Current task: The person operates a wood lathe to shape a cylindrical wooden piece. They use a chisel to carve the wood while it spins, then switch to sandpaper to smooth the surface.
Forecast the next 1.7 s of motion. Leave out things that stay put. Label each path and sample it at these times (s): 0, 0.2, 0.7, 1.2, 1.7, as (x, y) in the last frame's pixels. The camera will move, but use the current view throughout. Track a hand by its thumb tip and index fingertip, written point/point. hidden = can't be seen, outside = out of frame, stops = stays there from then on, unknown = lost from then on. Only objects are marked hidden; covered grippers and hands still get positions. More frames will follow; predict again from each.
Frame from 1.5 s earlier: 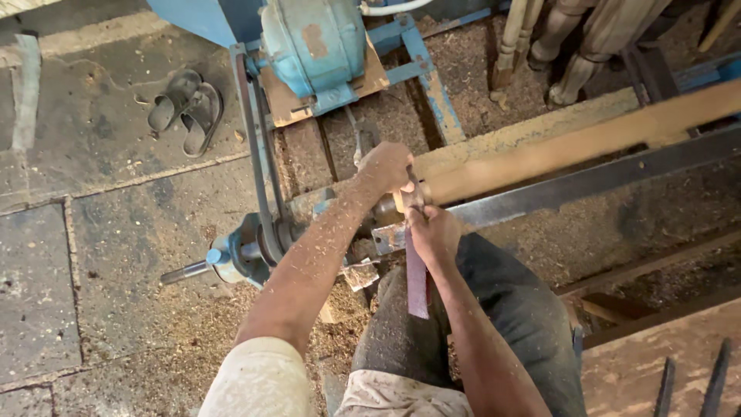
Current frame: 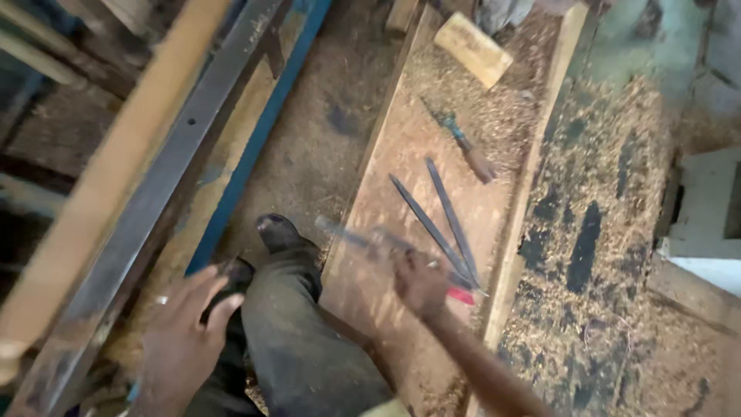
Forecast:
flat steel chisel: (376, 248) (402, 240) (385, 259) (389, 271) (389, 271)
red sandpaper strip: (454, 292) (441, 272) (434, 344) (443, 317) (443, 317)
dark steel turning chisel: (452, 220) (452, 220) (452, 220) (450, 276) (432, 274)
left hand: (237, 300)/(222, 281) (263, 246)/(253, 225) (308, 289)/(299, 264) (236, 345)/(220, 325) (239, 321)/(223, 308)
right hand: (401, 270)/(399, 253) (409, 274)/(417, 248) (393, 301)/(406, 280) (442, 288)/(449, 268) (420, 283)/(434, 263)

